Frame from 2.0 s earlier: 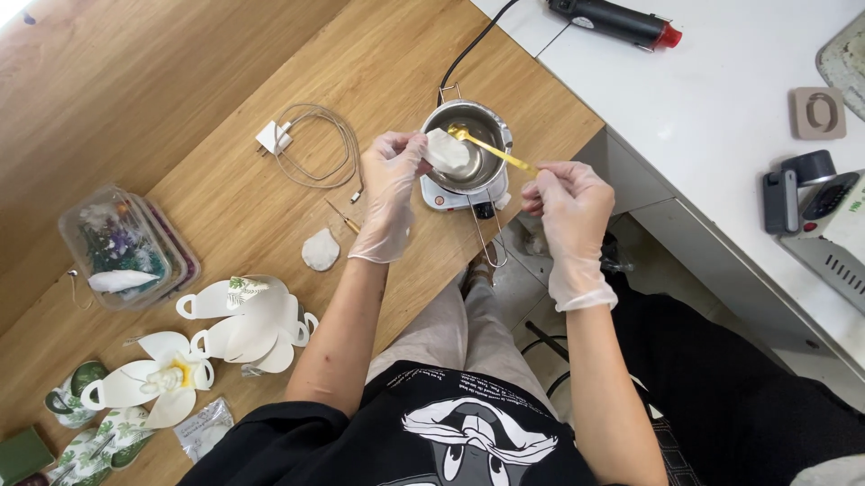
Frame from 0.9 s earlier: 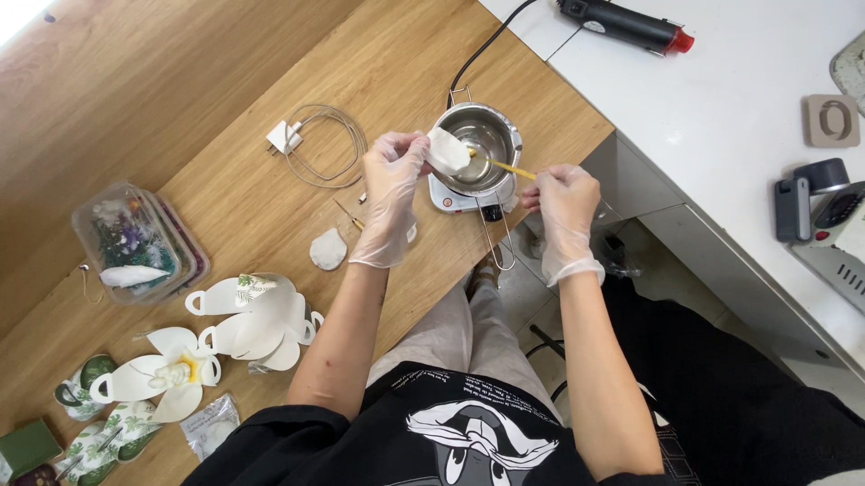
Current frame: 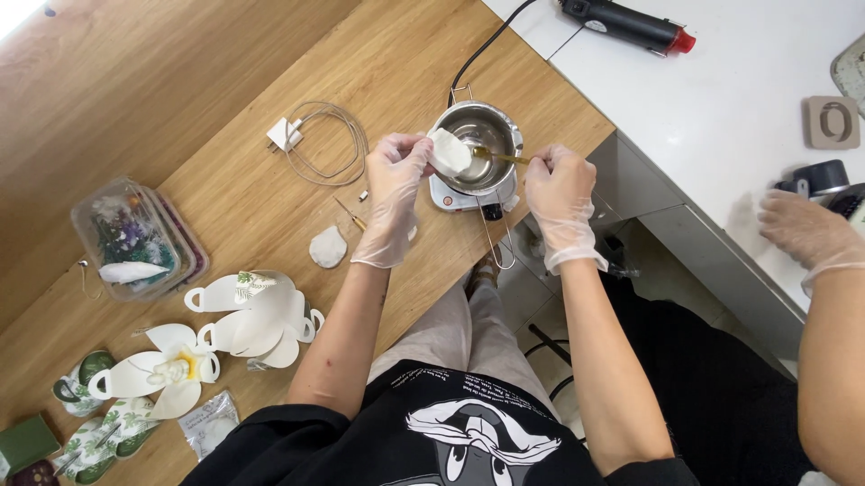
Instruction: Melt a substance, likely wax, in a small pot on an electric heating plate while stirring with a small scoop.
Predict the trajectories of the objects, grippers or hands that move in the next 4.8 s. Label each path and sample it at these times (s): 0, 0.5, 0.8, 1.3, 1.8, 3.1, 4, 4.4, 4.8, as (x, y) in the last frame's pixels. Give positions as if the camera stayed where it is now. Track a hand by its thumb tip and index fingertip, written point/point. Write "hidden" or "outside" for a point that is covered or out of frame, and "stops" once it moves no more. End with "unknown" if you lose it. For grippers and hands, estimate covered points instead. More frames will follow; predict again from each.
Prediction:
small gold spoon: (508, 158) (500, 147) (491, 156) (509, 155) (511, 148) (499, 151) (501, 155) (513, 155) (492, 178)
left hand: (426, 139)/(426, 140) (424, 139)/(424, 142) (429, 139)/(431, 146) (432, 145)/(424, 128) (428, 144)/(426, 134) (429, 143)/(429, 139) (430, 144)/(425, 135) (437, 158)/(429, 132) (443, 172)/(421, 123)
right hand: (542, 156)/(537, 156) (545, 172)/(540, 169) (535, 180)/(528, 177) (543, 157)/(537, 162) (554, 168)/(547, 168) (536, 167)/(529, 166) (545, 169)/(538, 170) (543, 163)/(539, 163) (530, 180)/(523, 181)

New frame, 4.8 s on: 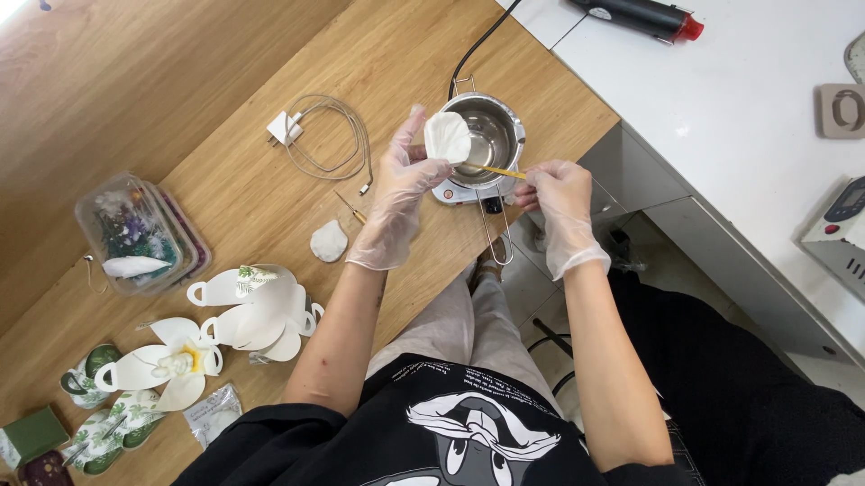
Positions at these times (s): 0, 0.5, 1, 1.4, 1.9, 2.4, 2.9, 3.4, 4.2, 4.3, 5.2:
small gold spoon: (496, 170) (518, 151) (523, 144) (502, 161) (508, 145) (497, 161) (502, 141) (512, 143) (513, 162) (514, 160) (496, 165)
left hand: (445, 164)/(422, 114) (451, 162)/(425, 115) (452, 163)/(427, 117) (450, 163)/(421, 112) (454, 164)/(427, 114) (447, 165)/(419, 112) (453, 161)/(430, 115) (452, 170)/(427, 111) (453, 146)/(425, 103) (454, 147)/(425, 103) (450, 154)/(425, 103)
right hand: (534, 172)/(527, 173) (555, 176)/(548, 173) (556, 162)/(550, 159) (542, 165)/(535, 166) (552, 161)/(546, 159) (542, 161)/(535, 162) (552, 155)/(545, 154) (553, 143)/(545, 146) (554, 182)/(548, 179) (553, 178)/(546, 176) (541, 186)/(534, 185)

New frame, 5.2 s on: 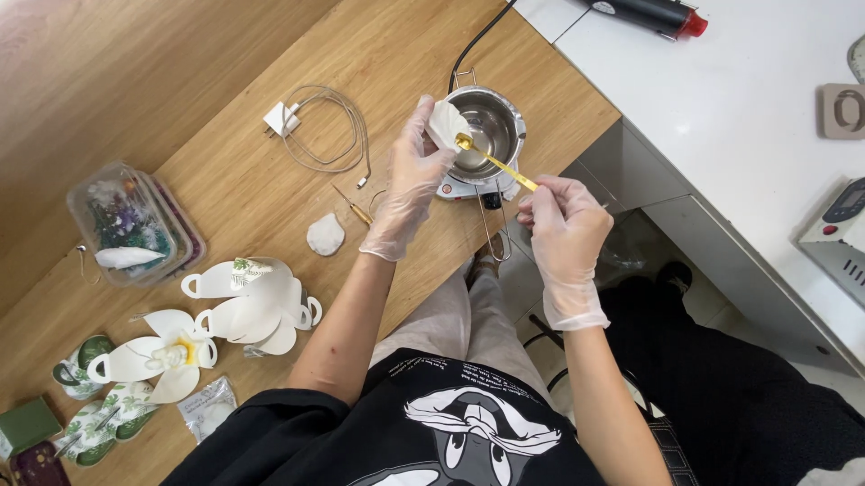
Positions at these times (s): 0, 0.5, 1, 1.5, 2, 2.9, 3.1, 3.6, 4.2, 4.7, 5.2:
small gold spoon: (499, 163) (514, 151) (513, 142) (507, 157) (499, 152) (504, 151) (521, 147) (514, 150) (521, 142) (502, 157) (510, 164)
right hand: (544, 186)/(537, 184) (545, 161)/(542, 161) (552, 162)/(544, 161) (550, 182)/(545, 178) (540, 154)/(532, 158) (554, 170)/(546, 168) (557, 157)/(551, 156) (555, 170)/(547, 168) (558, 156)/(551, 157) (546, 163)/(539, 164) (556, 189)/(549, 184)

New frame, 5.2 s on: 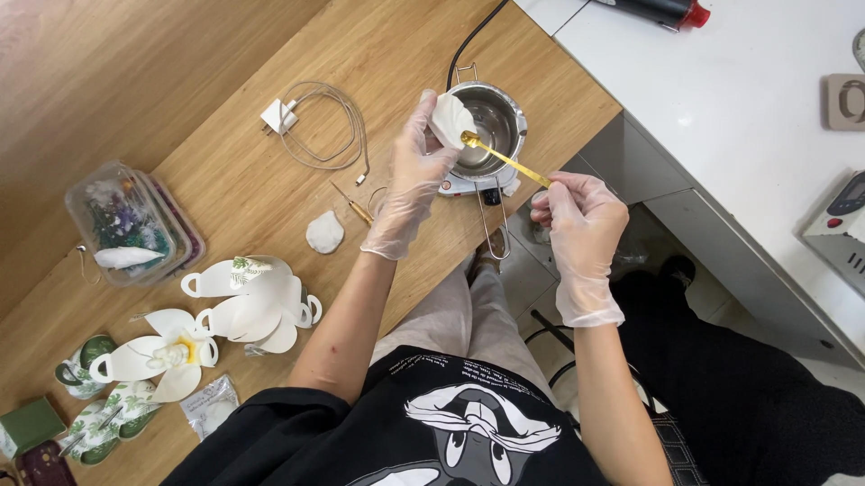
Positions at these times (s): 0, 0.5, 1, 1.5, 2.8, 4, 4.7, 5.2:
white petal mold: (451, 121) (452, 120) (445, 120) (447, 120) (454, 137) stops
small gold spoon: (508, 161) (509, 163) (502, 141) (524, 139) (499, 156) (518, 131) (506, 140) (533, 123)
left hand: (458, 148)/(430, 93) (457, 147)/(430, 92) (446, 147)/(429, 89) (452, 149)/(425, 89) (442, 154)/(435, 114) (443, 147)/(434, 116) stops
right hand: (555, 185)/(547, 181) (558, 187)/(550, 183) (544, 146)/(537, 150) (573, 162)/(565, 159) (541, 155)/(532, 157) (552, 133)/(547, 135) (562, 160)/(555, 158) (571, 142)/(562, 142)

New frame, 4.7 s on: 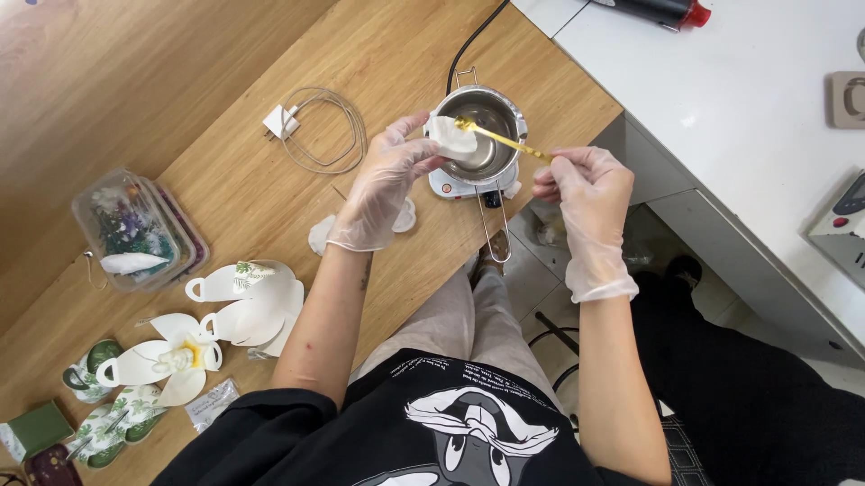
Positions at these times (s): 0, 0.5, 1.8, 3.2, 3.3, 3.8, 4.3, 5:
small gold spoon: (506, 140) (531, 123) (524, 125) (514, 135) (517, 129) (527, 143) (512, 155) (514, 159)
left hand: (437, 142)/(432, 113) (440, 145)/(433, 115) (440, 144)/(436, 116) (437, 143)/(424, 109) (439, 139)/(425, 100) (437, 150)/(424, 117) (444, 158)/(428, 118) (435, 159)/(418, 119)
right hand: (561, 159)/(554, 157) (569, 141)/(561, 141) (568, 147)/(560, 146) (553, 143)/(548, 143) (549, 137)/(545, 140) (567, 155)/(559, 158) (556, 176)/(551, 170) (561, 163)/(552, 166)

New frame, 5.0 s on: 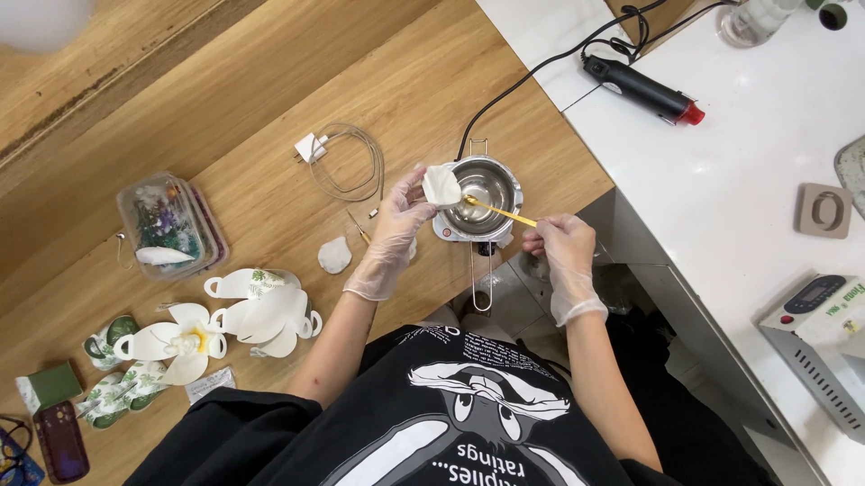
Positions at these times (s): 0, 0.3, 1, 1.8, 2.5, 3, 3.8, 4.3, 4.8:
white petal mold: (442, 186) (455, 184) (447, 186) (455, 179) (452, 184) (454, 185) (449, 191) (462, 200) (453, 202)
small gold spoon: (503, 212) (498, 216) (500, 211) (503, 215) (496, 215) (508, 200) (512, 205) (511, 195) (499, 214)
left hand: (436, 205)/(427, 168) (447, 208)/(437, 167) (443, 207)/(432, 167) (453, 202)/(439, 162) (450, 207)/(441, 163) (448, 204)/(437, 166) (445, 206)/(426, 172) (448, 202)/(438, 175) (438, 199)/(443, 191)

